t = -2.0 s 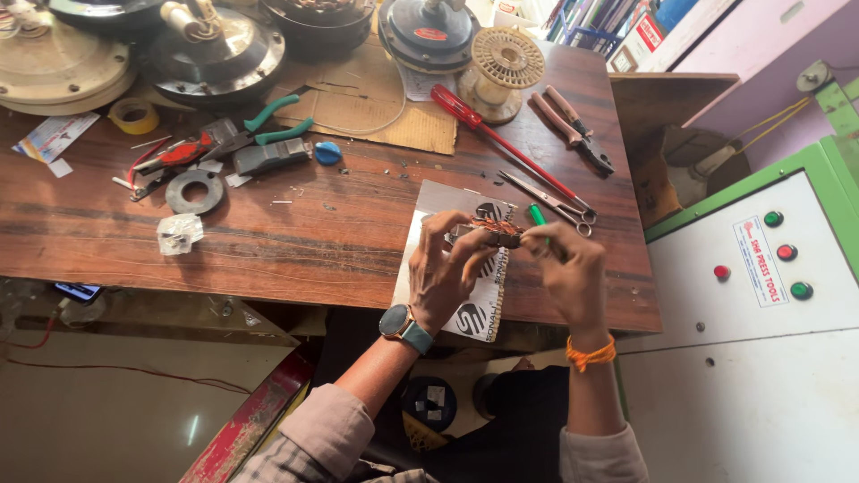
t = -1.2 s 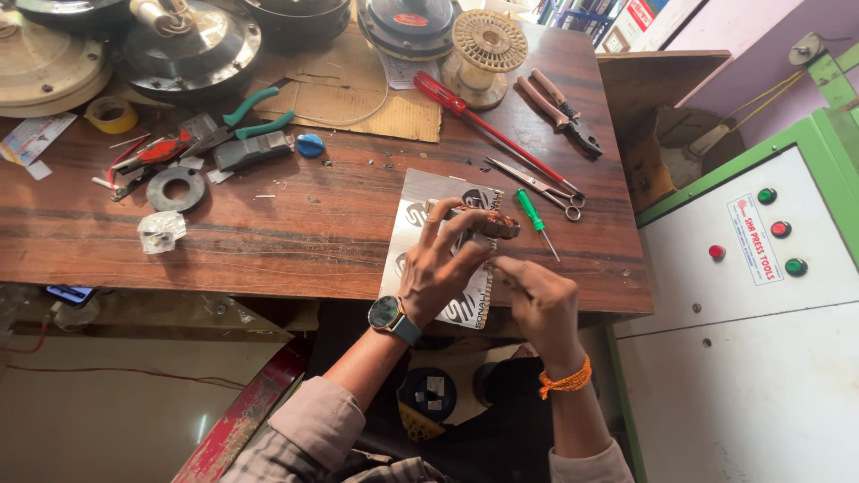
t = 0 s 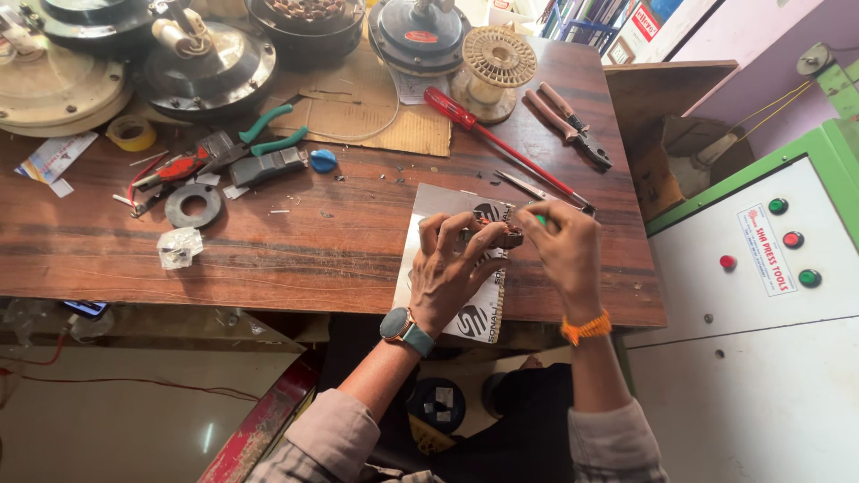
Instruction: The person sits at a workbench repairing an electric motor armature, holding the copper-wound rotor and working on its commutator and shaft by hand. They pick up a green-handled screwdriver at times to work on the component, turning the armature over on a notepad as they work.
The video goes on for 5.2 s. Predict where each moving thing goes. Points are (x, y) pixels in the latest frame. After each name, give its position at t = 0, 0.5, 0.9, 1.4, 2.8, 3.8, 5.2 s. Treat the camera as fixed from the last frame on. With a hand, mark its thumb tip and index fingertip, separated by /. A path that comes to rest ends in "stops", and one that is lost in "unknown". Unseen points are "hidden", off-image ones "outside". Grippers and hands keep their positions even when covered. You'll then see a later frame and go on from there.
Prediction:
copper-wound motor armature: (494, 233) (490, 238) (494, 239) (479, 238) (494, 239) (476, 236) (487, 239)
left hand: (503, 266)/(500, 227) (491, 261)/(488, 227) (486, 260)/(477, 261) (483, 253)/(481, 243) (482, 266)/(508, 255) (478, 251)/(465, 251) (484, 258)/(473, 257)
right hand: (522, 213)/(524, 210) (496, 276)/(491, 263) (500, 285)/(497, 275) (491, 236)/(492, 228) (492, 283)/(487, 273) (478, 212)/(482, 211) (496, 285)/(497, 285)

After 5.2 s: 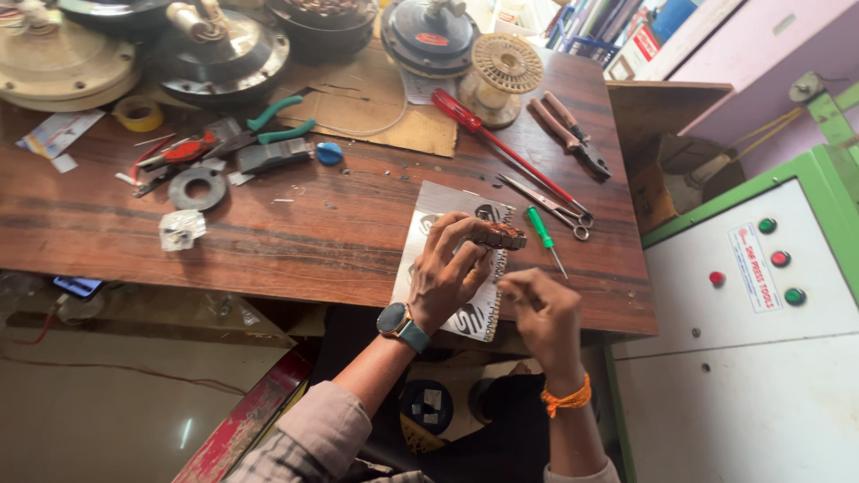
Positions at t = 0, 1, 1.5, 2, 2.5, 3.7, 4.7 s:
left hand: (491, 255)/(481, 254) (482, 254)/(504, 229) (474, 253)/(494, 226) (468, 255)/(491, 224) (469, 256)/(490, 225) (485, 249)/(471, 246) (490, 264)/(513, 251)
right hand: (502, 281)/(504, 281) (522, 217)/(524, 215) (510, 265)/(505, 254) (513, 270)/(506, 253) (507, 274)/(501, 260) (496, 212)/(494, 204) (513, 275)/(505, 261)

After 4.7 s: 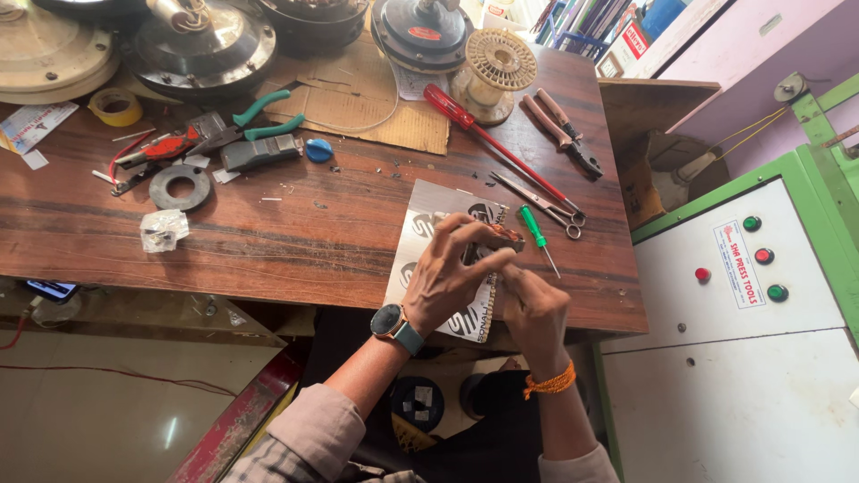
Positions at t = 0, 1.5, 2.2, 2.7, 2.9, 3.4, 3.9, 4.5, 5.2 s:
copper-wound motor armature: (495, 237) (491, 239) (496, 241) (481, 232) (474, 232) (493, 237) (488, 239) (487, 237) (483, 233)
left hand: (485, 262)/(509, 250) (477, 253)/(504, 233) (485, 268)/(511, 262) (478, 250)/(467, 249) (475, 246)/(463, 244) (490, 256)/(498, 235) (490, 259)/(496, 229) (495, 264)/(494, 232) (485, 262)/(481, 256)
right hand: (508, 273)/(500, 259) (535, 233)/(539, 229) (509, 280)/(502, 261) (497, 247)/(500, 239) (484, 220)/(486, 213) (513, 207)/(514, 203) (527, 273)/(525, 265) (501, 286)/(496, 269) (494, 291)/(484, 272)

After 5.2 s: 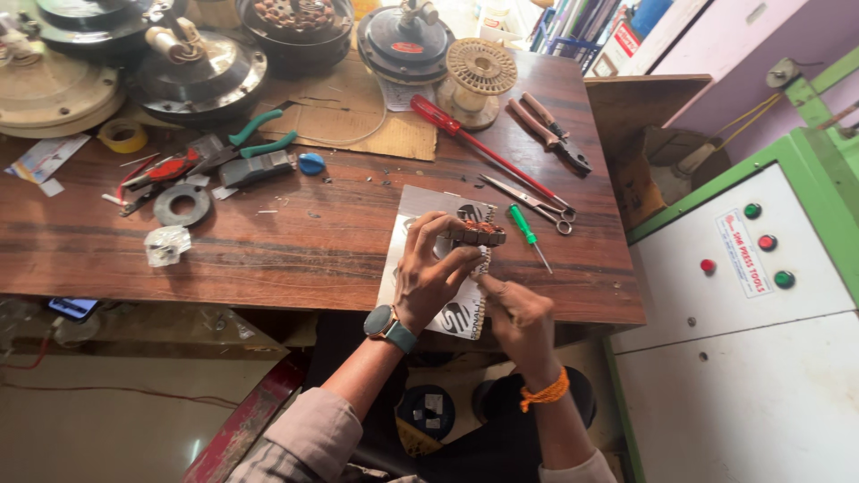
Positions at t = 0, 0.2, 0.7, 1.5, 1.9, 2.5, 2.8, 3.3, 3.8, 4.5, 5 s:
left hand: (479, 260)/(474, 255) (468, 245)/(453, 248) (473, 249)/(459, 250) (467, 242)/(471, 221) (470, 254)/(485, 237) (460, 244)/(449, 242) (465, 242)/(451, 243) (474, 251)/(465, 247) (478, 255)/(480, 225) (468, 265)/(488, 256) (463, 248)/(451, 247)
right hand: (489, 289)/(478, 270) (485, 269)/(480, 258) (480, 209)/(480, 205) (511, 251)/(510, 245) (479, 266)/(478, 259) (475, 246)/(478, 238) (471, 215)/(474, 212) (485, 205)/(490, 205) (507, 251)/(507, 242) (480, 285)/(477, 275) (471, 236)/(476, 230)

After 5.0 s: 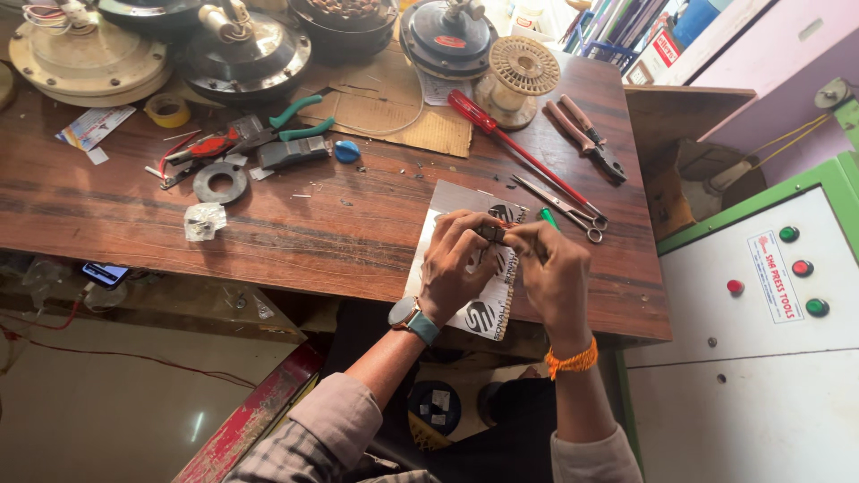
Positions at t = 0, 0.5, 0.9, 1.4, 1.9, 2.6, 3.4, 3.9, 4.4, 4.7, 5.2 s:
green-handled screwdriver: (549, 219) (549, 219) (549, 219) (549, 219) (549, 219) (643, 238) (556, 156) (526, 165) (542, 186) (543, 190) (552, 197)
left hand: (496, 249)/(484, 246) (508, 253)/(509, 236) (510, 252)/(518, 228) (492, 257)/(515, 224) (478, 252)/(505, 218) (478, 260)/(501, 221) (500, 276)/(508, 237) stops
right hand: (507, 237)/(511, 232) (527, 206)/(528, 205) (527, 252)/(528, 237) (512, 266)/(513, 255) (531, 318)/(552, 294) (612, 266)/(605, 244) (536, 300)/(547, 287) (532, 301)/(543, 287) (537, 293)/(539, 281) (526, 303)/(534, 293) (520, 305)/(528, 292)

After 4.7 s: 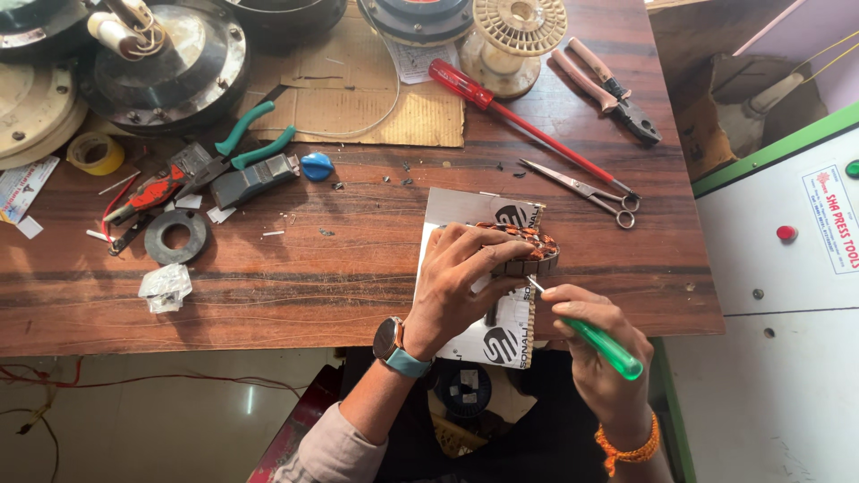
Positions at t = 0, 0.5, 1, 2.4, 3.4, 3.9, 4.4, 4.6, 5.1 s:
green-handled screwdriver: (584, 327) (583, 331) (581, 322) (583, 281) (642, 302) (609, 312) (591, 323) (577, 323) (573, 331)
right hand: (553, 317)/(562, 304) (546, 320)/(554, 306) (543, 321)/(556, 294) (565, 280)/(567, 258) (613, 299)/(623, 279) (575, 305)/(588, 282) (559, 314)/(573, 300) (550, 314)/(563, 298) (559, 315)/(569, 302)

